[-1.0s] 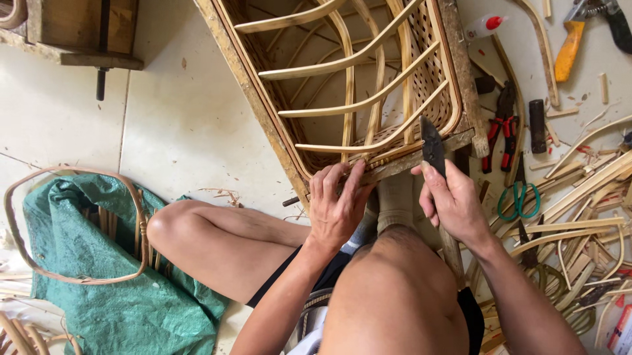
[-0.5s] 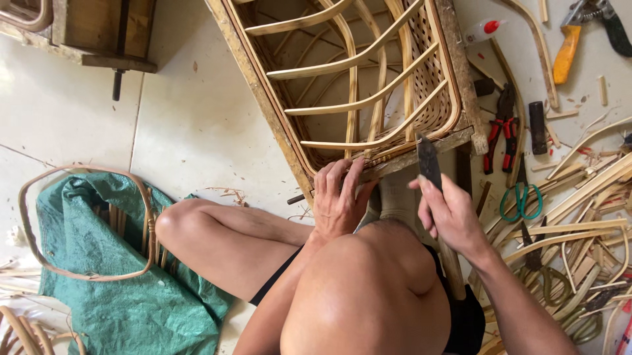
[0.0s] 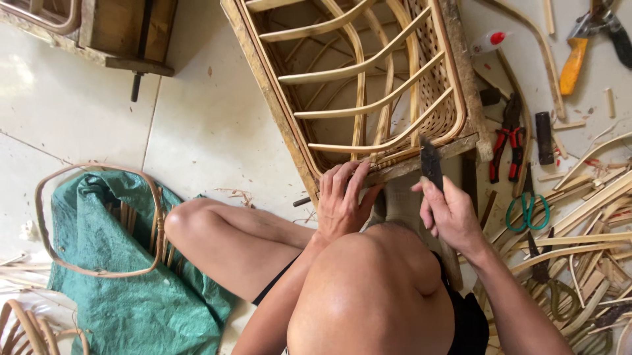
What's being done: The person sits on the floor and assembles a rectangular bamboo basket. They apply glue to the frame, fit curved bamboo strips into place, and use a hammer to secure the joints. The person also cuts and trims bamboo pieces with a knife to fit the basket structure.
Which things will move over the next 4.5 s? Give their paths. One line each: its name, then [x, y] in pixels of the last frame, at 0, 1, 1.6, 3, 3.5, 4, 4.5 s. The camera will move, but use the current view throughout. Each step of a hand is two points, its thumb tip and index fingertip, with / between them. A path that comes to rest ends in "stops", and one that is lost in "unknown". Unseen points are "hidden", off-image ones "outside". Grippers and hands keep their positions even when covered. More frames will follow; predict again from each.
knife with dark blade and pale handle: [439, 209] [438, 202] [456, 211] [512, 190] [487, 191] [475, 181] [469, 175]
left hand: [377, 186]/[366, 160] [367, 178]/[356, 155] [365, 176]/[355, 155] [395, 185]/[406, 158] [385, 197]/[384, 178] [387, 164]/[390, 144] [389, 164]/[391, 146]
right hand: [428, 190]/[416, 194] [421, 179]/[410, 183] [442, 187]/[432, 179] [499, 159]/[503, 136] [469, 177]/[490, 134] [457, 164]/[467, 130] [449, 153]/[459, 122]

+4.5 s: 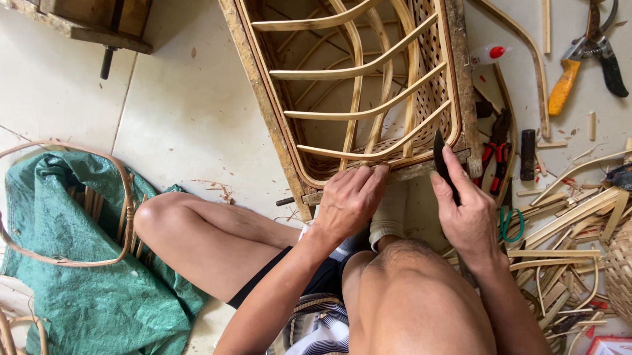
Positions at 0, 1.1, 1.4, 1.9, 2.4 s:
knife with dark blade and pale handle: [457, 203] [541, 189] [533, 189] stops
left hand: [379, 182]/[383, 165] [361, 211]/[362, 194] [355, 201]/[371, 178] [270, 180]/[246, 165] [23, 39]/outside
right hand: [438, 176]/[451, 147] [537, 178]/[566, 168] [493, 171]/[503, 147] [453, 179]/[473, 139] [473, 179]/[492, 147]

